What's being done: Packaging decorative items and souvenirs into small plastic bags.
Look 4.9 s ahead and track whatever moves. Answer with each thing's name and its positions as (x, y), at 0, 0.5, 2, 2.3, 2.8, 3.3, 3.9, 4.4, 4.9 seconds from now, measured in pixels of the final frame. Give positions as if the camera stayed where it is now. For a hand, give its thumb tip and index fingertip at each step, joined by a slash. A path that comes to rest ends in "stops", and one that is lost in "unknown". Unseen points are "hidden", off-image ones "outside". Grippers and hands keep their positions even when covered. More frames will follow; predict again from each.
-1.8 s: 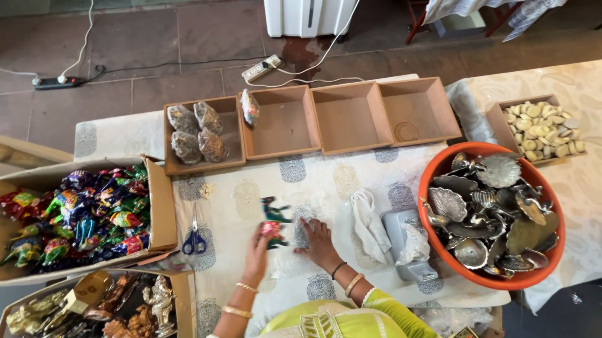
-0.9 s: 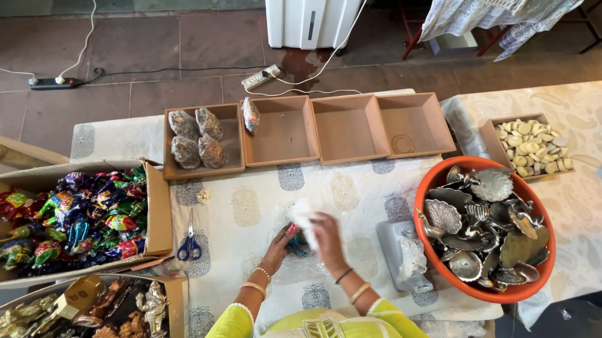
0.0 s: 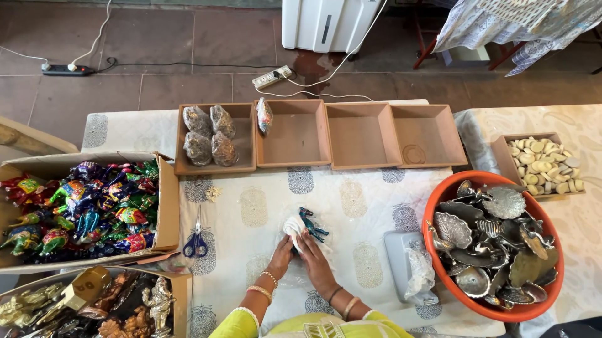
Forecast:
teal painted horse figurine: (308, 231) (305, 239) (308, 239) (308, 234) (307, 240) (308, 239) (307, 242) (301, 243) (304, 246)
white wiping cloth: (294, 229) (316, 215) (326, 229) (299, 262) (329, 246) (350, 261) (374, 242) stops
left hand: (292, 238)/(291, 233) (301, 241)/(305, 229) (299, 243)/(304, 232) (294, 247)/(301, 231) (298, 242)/(305, 232) (297, 240)/(304, 232) (298, 238)/(305, 233) (292, 240)/(296, 237) (295, 243)/(297, 236)
right hand: (300, 254)/(296, 237) (316, 230)/(319, 212) (325, 243)/(327, 230) (312, 275)/(300, 262) (324, 224)/(319, 224) (355, 241)/(352, 248) (322, 257)/(327, 233) stops

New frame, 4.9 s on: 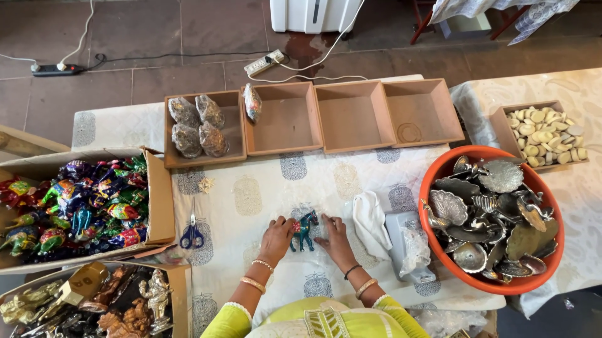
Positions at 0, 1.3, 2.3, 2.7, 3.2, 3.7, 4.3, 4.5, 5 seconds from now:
clear plastic bag: (303, 244) (300, 234) (301, 241) (302, 241) (303, 239) (304, 229) stops
left hand: (292, 229)/(294, 222) (291, 211)/(276, 193) (299, 246)/(304, 241) (298, 246)/(303, 234) (302, 245)/(302, 228) (298, 232)/(297, 228) (292, 209)/(292, 204) (290, 202)/(285, 204) (308, 239)/(302, 222)
right hand: (315, 241)/(323, 214) (317, 212)/(320, 196) (313, 233)/(309, 227) (313, 245)/(309, 233) (311, 229)/(308, 217) (322, 210)/(323, 202) (318, 216)/(319, 211) (321, 212)/(321, 213) (310, 221)/(317, 214)

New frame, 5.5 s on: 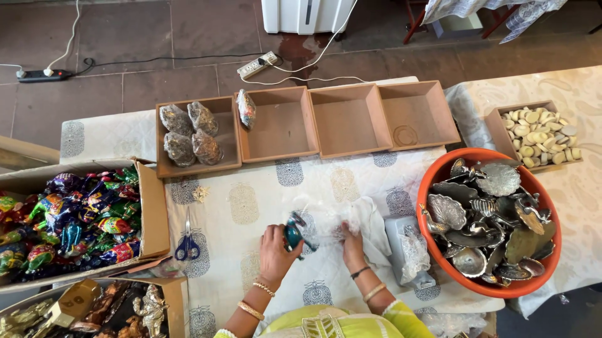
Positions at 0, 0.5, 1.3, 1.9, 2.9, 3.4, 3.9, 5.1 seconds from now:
teal painted horse figurine: (295, 234) (303, 226) (307, 228) (307, 237) (298, 246) (298, 248) (305, 249) (309, 254)
clear plastic bag: (325, 223) (319, 236) (314, 242) (315, 246) (298, 246) (299, 246) (306, 250) (310, 255)
left hand: (302, 245)/(290, 229) (310, 233)/(294, 222) (315, 233)/(295, 222) (315, 245)/(297, 232) (276, 237)/(273, 234) (290, 239)/(289, 236) (297, 257)/(306, 250) (294, 257)/(310, 240)
right hand: (340, 224)/(339, 222) (337, 258)/(337, 259) (324, 245)/(330, 233) (332, 248)/(332, 236) (303, 218)/(303, 212) (307, 247)/(305, 235) (310, 240)/(306, 224) (319, 251)/(321, 246)

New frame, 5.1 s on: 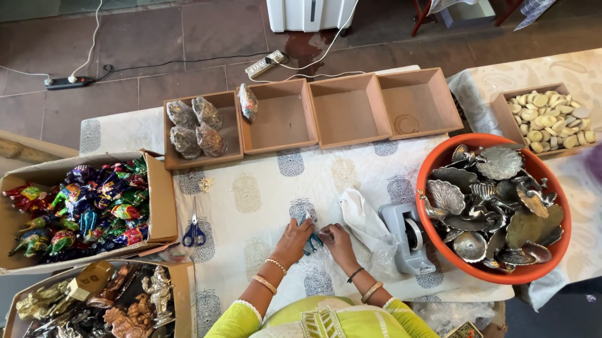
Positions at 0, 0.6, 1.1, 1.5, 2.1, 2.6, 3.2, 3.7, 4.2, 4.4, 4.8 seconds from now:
teal painted horse figurine: (311, 240) (310, 241) (311, 240) (312, 238) (302, 235) (300, 231) (307, 236) stops
crumpled plastic wrap: (383, 257) (383, 257) (383, 257) (328, 258) (425, 313) (427, 308) hidden hidden hidden hidden hidden
left hand: (296, 243)/(312, 226) (296, 244)/(310, 227) (296, 243)/(312, 227) (298, 243)/(312, 225) (291, 236)/(308, 220) (292, 233)/(306, 217) (290, 240)/(309, 221) (294, 244)/(311, 224) (315, 246)/(312, 225) (310, 236)/(311, 224) (308, 231)/(306, 219)
right hand: (321, 237)/(323, 232) (318, 245)/(318, 234) (315, 238)/(318, 229) (332, 267)/(324, 250) (391, 316)/(400, 310) (406, 327)/(405, 320) (397, 318)/(399, 315) (317, 250)/(314, 243) (318, 236)/(318, 230) (316, 230)/(319, 228) (314, 234)/(313, 225)

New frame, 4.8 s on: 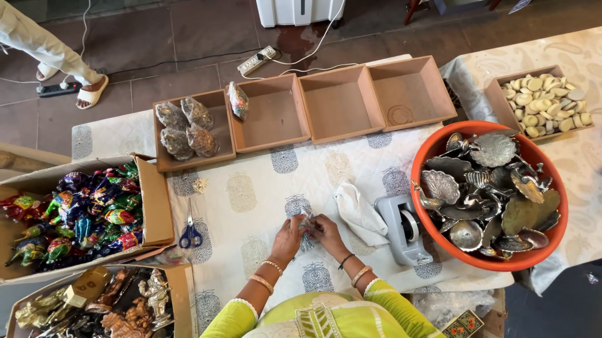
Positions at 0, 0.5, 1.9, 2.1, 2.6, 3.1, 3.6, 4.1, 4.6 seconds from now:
clear plastic bag: (307, 235) (307, 235) (305, 240) (299, 240) (294, 241) (296, 240) (296, 239) (303, 237) (303, 235)
left hand: (304, 229)/(301, 217) (301, 233)/(303, 228) (301, 237)/(298, 217) (290, 238)/(286, 223) (280, 256)/(279, 251) (288, 246)/(285, 245) (290, 243)/(281, 229) (290, 249)/(296, 239) (293, 251)/(300, 245)
right hand: (310, 232)/(308, 223) (310, 229)/(305, 220) (304, 228)/(299, 221) stops

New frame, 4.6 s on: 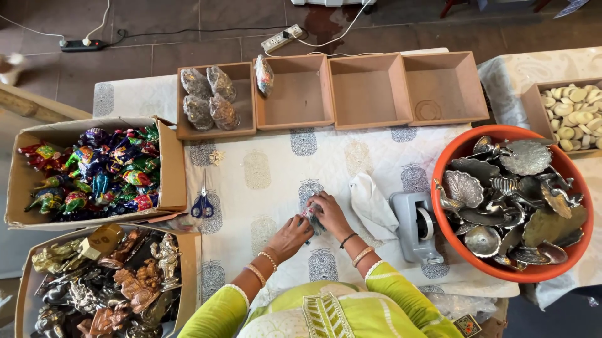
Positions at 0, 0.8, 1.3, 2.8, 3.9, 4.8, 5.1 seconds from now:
left hand: (300, 237)/(307, 231) (295, 241)/(286, 224) (293, 241)/(290, 236) (300, 245)/(296, 244) (306, 242)/(301, 224) (291, 226)/(304, 210) (292, 227)/(307, 218)
right hand: (313, 211)/(309, 205) (306, 224)/(307, 210) (306, 222)/(307, 210) (305, 222)/(307, 211) (303, 219)/(306, 210) (313, 218)/(308, 205) (315, 217)/(308, 208)

